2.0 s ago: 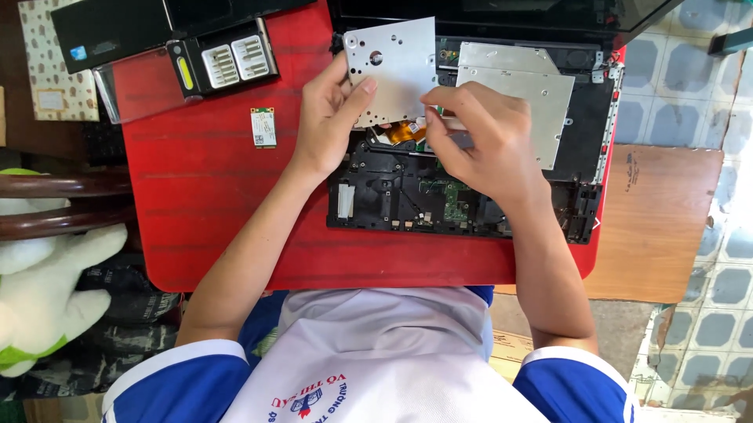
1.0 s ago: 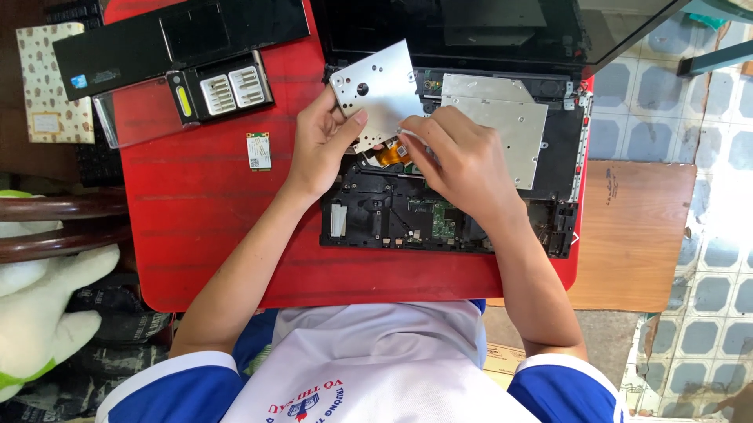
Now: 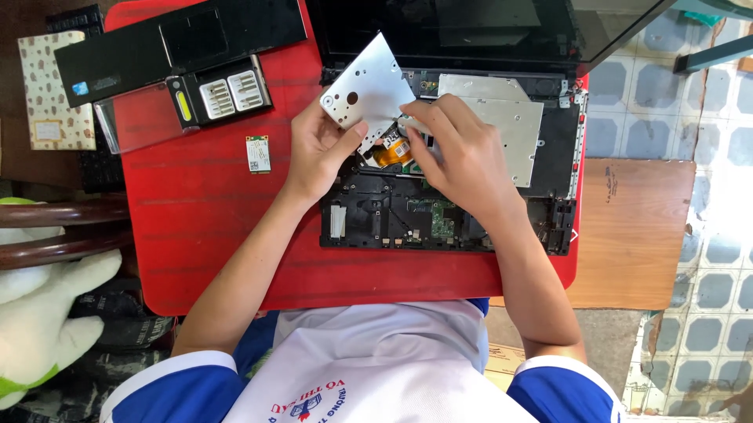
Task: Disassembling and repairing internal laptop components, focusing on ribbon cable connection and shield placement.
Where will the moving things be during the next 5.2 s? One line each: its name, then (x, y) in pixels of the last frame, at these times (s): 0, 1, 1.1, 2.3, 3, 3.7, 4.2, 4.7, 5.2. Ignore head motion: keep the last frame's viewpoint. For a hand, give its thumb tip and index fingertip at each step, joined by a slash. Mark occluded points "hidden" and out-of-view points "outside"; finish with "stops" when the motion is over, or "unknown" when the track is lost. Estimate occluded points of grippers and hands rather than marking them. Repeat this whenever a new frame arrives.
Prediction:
perforated silver metal plate: (369, 89) (366, 85) (368, 85) (366, 80) (365, 83) (367, 79) (366, 81) (369, 85) (368, 73)
small white screwdriver: (421, 126) (410, 144) (411, 140) (411, 136) (402, 138) (405, 138) (400, 143) (399, 138) (405, 135)
right hand: (412, 126)/(402, 113) (399, 135)/(391, 132) (401, 132)/(394, 130) (401, 129)/(391, 128) (402, 135)/(390, 122) (396, 135)/(382, 121) (396, 137)/(378, 125) (394, 135)/(388, 123) (393, 134)/(389, 116)

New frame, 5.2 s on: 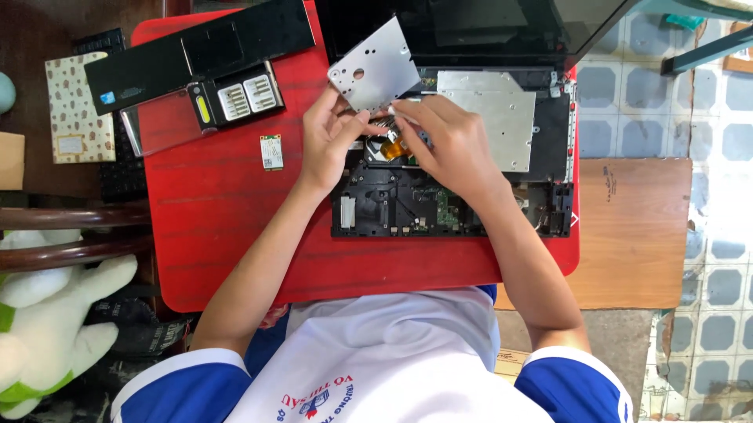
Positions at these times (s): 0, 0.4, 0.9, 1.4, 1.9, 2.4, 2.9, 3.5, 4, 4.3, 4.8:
perforated silver metal plate: (374, 66) (371, 68) (374, 78) (380, 80) (381, 92) (379, 83) (376, 72) (398, 108) (429, 63) (405, 105) (391, 130)
small white screwdriver: (411, 121) (407, 124) (405, 126) (401, 130) (402, 128) (398, 129) (407, 116) (452, 101) (460, 97) (447, 108) (428, 116)
left hand: (368, 114)/(368, 81) (363, 106)/(361, 76) (364, 106)/(364, 79) (361, 106)/(371, 86) (366, 114)/(374, 88) (366, 113)/(373, 89) (366, 120)/(368, 81) (338, 118)/(359, 78) (361, 120)/(362, 77) (412, 184)/(381, 68) (399, 185)/(387, 83)
right hand: (399, 120)/(395, 103) (399, 122)/(392, 108) (399, 123)/(394, 111) (392, 126)/(391, 116) (391, 125)/(389, 104) (391, 125)/(384, 114) (400, 118)/(394, 98) (444, 103)/(453, 81) (453, 100)/(458, 87) (443, 112)/(447, 100) (427, 120)/(422, 109)

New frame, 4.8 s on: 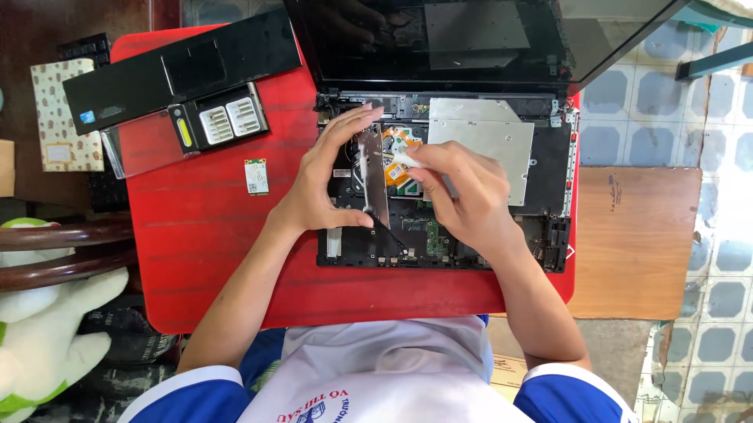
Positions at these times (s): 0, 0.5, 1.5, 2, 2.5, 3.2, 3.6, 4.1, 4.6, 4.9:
perforated silver metal plate: (375, 173) (375, 163) (365, 176) (361, 175) (362, 173) (369, 177) (334, 165) (341, 166) (347, 170) (353, 171)
small white screwdriver: (414, 162) (410, 164) (398, 167) (398, 167) (397, 167) (404, 164) (413, 158) (391, 168) stops
left hand: (382, 232)/(372, 122) (385, 216)/(368, 121) (374, 241)/(360, 131) (363, 235)/(364, 129) (362, 221)/(365, 124) (369, 230)/(373, 134) (299, 191)/(349, 114) (307, 175)/(358, 116) (312, 180)/(362, 120) (311, 182)/(366, 123)
right hand: (413, 165)/(407, 156) (410, 170)/(404, 159) (401, 173)/(394, 165) (398, 171)/(392, 163) (399, 177)/(402, 166) (413, 169)/(409, 162) (418, 162)/(415, 157) (398, 168)/(397, 164) (390, 176)/(392, 170) (393, 175)/(382, 166)

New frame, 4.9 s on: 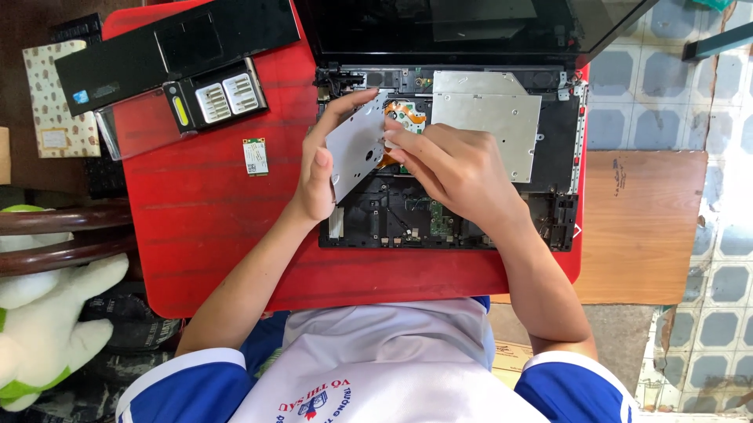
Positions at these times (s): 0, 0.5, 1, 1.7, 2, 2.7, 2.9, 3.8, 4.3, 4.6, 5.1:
perforated silver metal plate: (356, 143) (339, 132) stops
left hand: (314, 152)/(370, 94) (303, 142)/(351, 82) (302, 144)/(351, 81) (300, 140)/(350, 80) (305, 138)/(354, 81) stops
right hand: (398, 147)/(387, 138) (407, 143)/(399, 138) (405, 144)/(394, 138) (404, 143)/(399, 139) (402, 143)/(397, 139) (403, 142)/(399, 138) (403, 142)/(400, 139) (404, 143)/(401, 141) (405, 140)/(399, 139) (405, 139)/(402, 136) (405, 140)/(404, 135)

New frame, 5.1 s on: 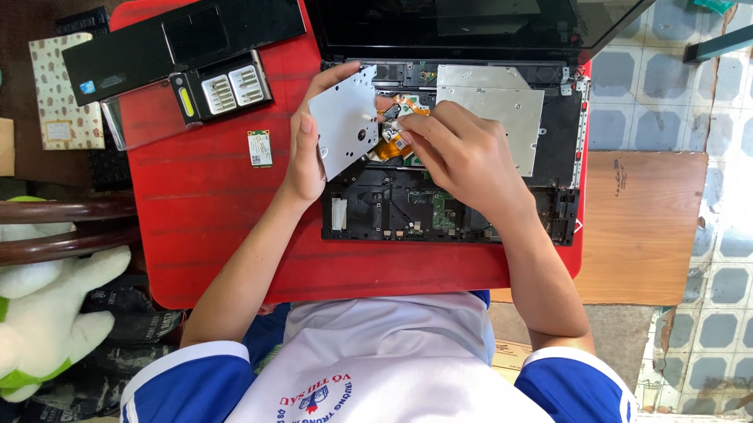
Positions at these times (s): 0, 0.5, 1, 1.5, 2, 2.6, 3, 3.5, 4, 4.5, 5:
perforated silver metal plate: (345, 121) (345, 120) (343, 120) (344, 121) (346, 121) (353, 125) (361, 131) stops
left hand: (311, 120)/(355, 70) (310, 118)/(354, 69) (309, 118)/(355, 68) (309, 117)/(355, 70) (313, 118)/(356, 69) (317, 122)/(365, 74) (323, 129)/(371, 80) stops

